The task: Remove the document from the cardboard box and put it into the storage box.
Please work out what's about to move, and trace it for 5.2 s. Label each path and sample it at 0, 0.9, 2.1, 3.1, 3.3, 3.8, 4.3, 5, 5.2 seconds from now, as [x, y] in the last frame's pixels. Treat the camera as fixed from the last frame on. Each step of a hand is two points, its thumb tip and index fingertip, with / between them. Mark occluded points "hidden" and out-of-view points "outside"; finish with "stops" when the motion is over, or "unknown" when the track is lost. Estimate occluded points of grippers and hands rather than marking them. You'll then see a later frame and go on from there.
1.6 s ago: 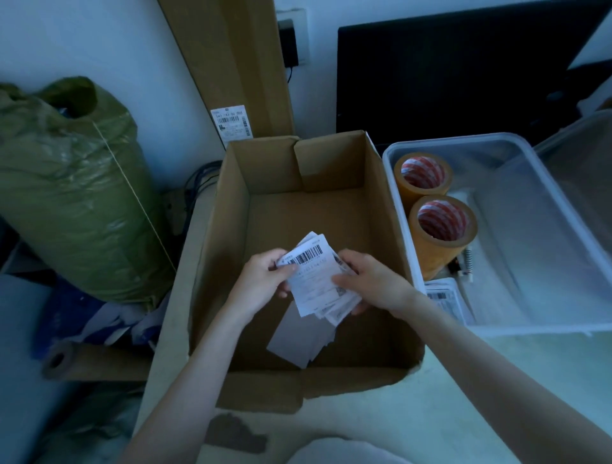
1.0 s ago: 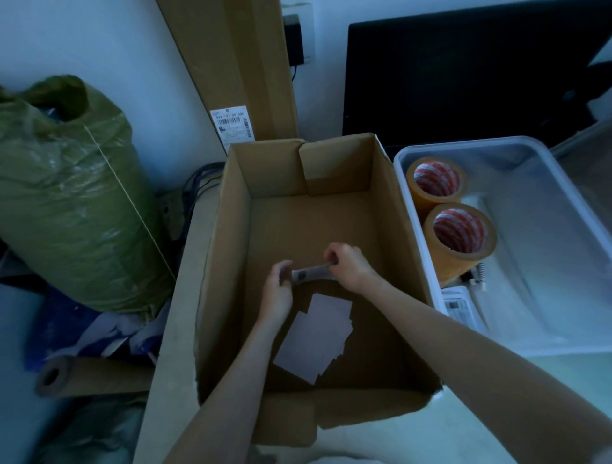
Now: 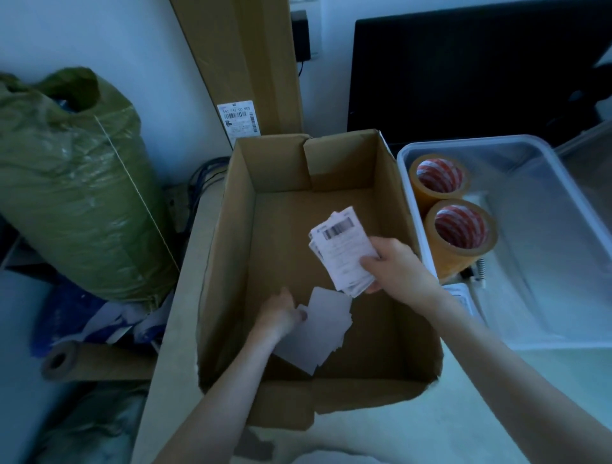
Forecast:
stack of white shipping labels: [343, 251] [414, 284] [398, 294] [406, 265] [430, 259] [433, 264] [429, 265] [405, 273] [397, 273]
small pile of white shipping labels: [317, 331] [317, 326] [298, 271] hidden hidden hidden hidden hidden hidden
pair of white shipping labels: hidden hidden [336, 329] [336, 329] [332, 320] [328, 319] [323, 316] [301, 279] [315, 278]
left hand: [305, 310]/[286, 287] [330, 335]/[325, 298] [295, 265]/[299, 257] [327, 284]/[317, 274] [359, 343]/[329, 295] [335, 318]/[335, 291] [333, 308]/[334, 292] [296, 264]/[298, 256] [298, 262]/[305, 256]
right hand: [356, 256]/[348, 254] [419, 300]/[411, 282] [406, 308]/[395, 289] [420, 282]/[407, 268] [442, 278]/[427, 264] [446, 282]/[431, 264] [439, 286]/[425, 267] [419, 289]/[409, 274] [411, 288]/[402, 275]

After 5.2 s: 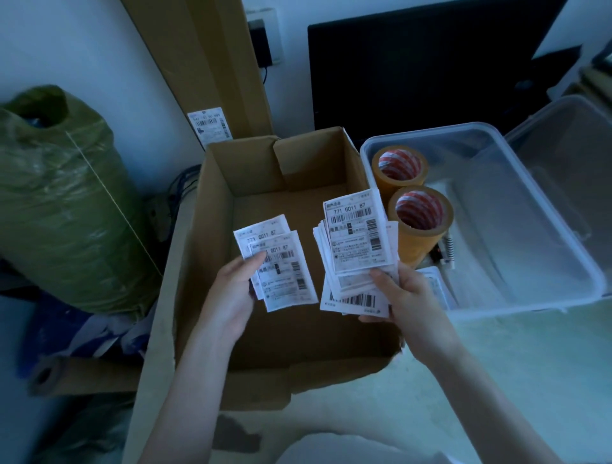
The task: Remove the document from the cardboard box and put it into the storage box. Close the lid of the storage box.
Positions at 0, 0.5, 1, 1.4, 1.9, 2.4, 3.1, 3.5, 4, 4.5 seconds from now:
stack of white shipping labels: [357, 255] [305, 259] [290, 248] [298, 266] [298, 269] [301, 270] [351, 242] [454, 258] [424, 288] [435, 291]
pair of white shipping labels: [276, 263] [284, 238] hidden hidden hidden hidden hidden hidden hidden hidden
left hand: [267, 254]/[274, 248] [277, 233]/[280, 228] [274, 245]/[264, 216] [284, 268]/[284, 241] [284, 258]/[286, 245] [280, 249]/[285, 249] [327, 233]/[334, 222] [431, 251]/[427, 254] [403, 263]/[403, 243] [400, 262]/[406, 249]
right hand: [371, 268]/[361, 256] [322, 273]/[311, 261] [315, 251]/[305, 237] [311, 260]/[305, 253] [313, 261]/[305, 248] [317, 266]/[310, 258] [371, 235]/[354, 222] [476, 254]/[461, 251] [447, 278]/[441, 278] [463, 254]/[444, 253]

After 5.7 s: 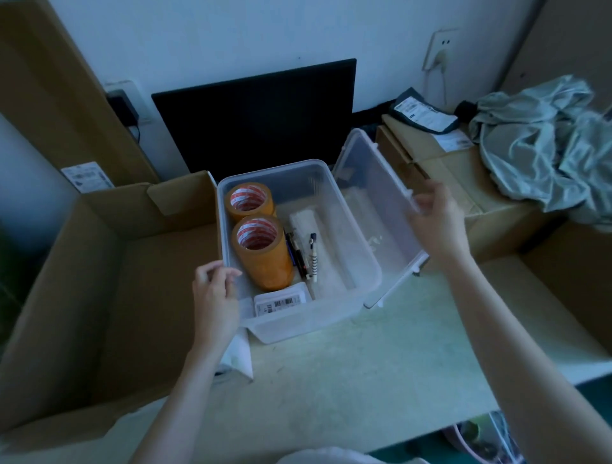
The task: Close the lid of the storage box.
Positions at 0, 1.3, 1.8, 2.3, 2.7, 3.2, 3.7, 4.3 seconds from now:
clear plastic storage box lid: [380, 215] [314, 217] [298, 224] [300, 225] [297, 225] [293, 222] [298, 228] [299, 230]
left hand: [230, 279]/[240, 275] [208, 268]/[217, 250] [220, 269]/[221, 255] [231, 274]/[225, 260] [231, 277]/[223, 253] [223, 279]/[219, 254] [227, 279]/[224, 255] [226, 280]/[225, 255]
right hand: [413, 212]/[425, 185] [312, 279]/[290, 250] [300, 300]/[258, 267] [311, 261]/[313, 235] [344, 260]/[348, 238] [348, 259]/[347, 241] [355, 262]/[358, 239] [357, 267]/[355, 247]

